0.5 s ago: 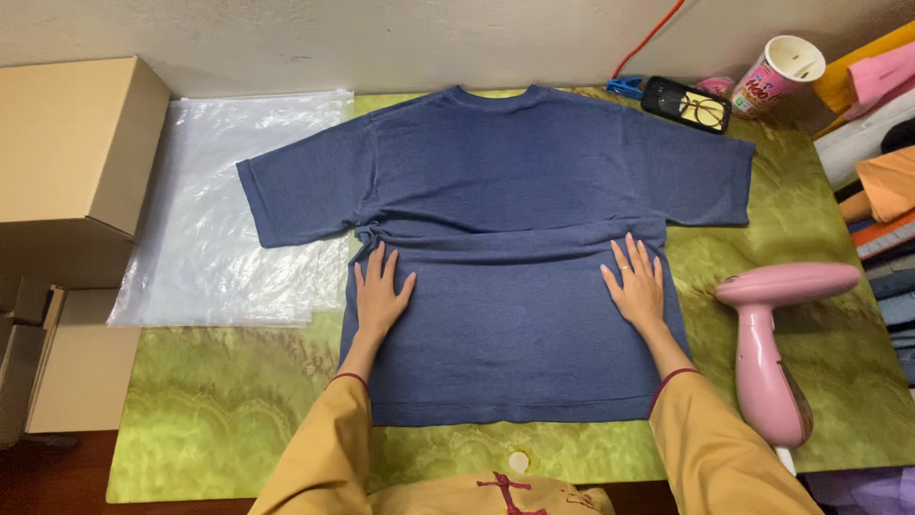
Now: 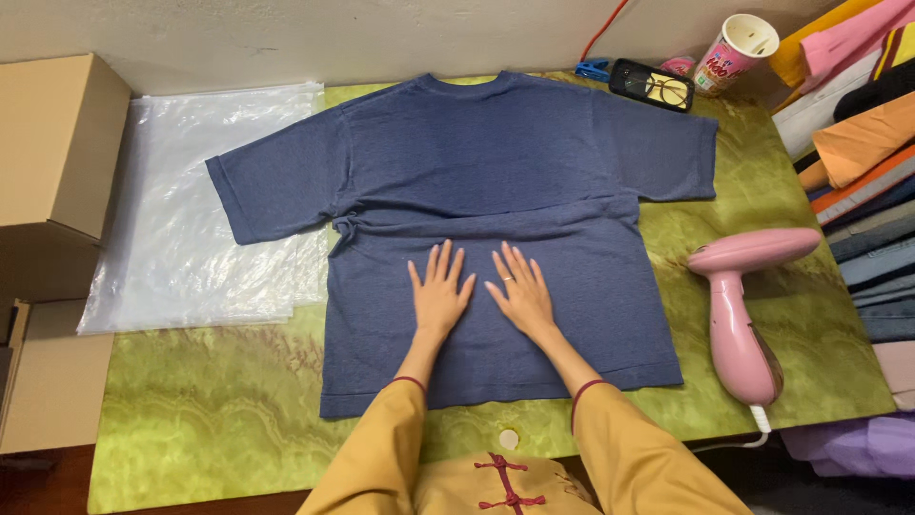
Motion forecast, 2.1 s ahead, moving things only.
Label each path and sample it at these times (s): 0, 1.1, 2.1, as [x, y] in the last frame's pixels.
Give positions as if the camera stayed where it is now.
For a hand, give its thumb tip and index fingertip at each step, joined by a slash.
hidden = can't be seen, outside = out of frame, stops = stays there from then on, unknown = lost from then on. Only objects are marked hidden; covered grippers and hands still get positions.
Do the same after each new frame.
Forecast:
left hand: [473, 278]/[463, 252] [379, 269]/[361, 250] [385, 302]/[368, 289]
right hand: [489, 286]/[494, 254] [615, 290]/[629, 263] [645, 315]/[655, 287]

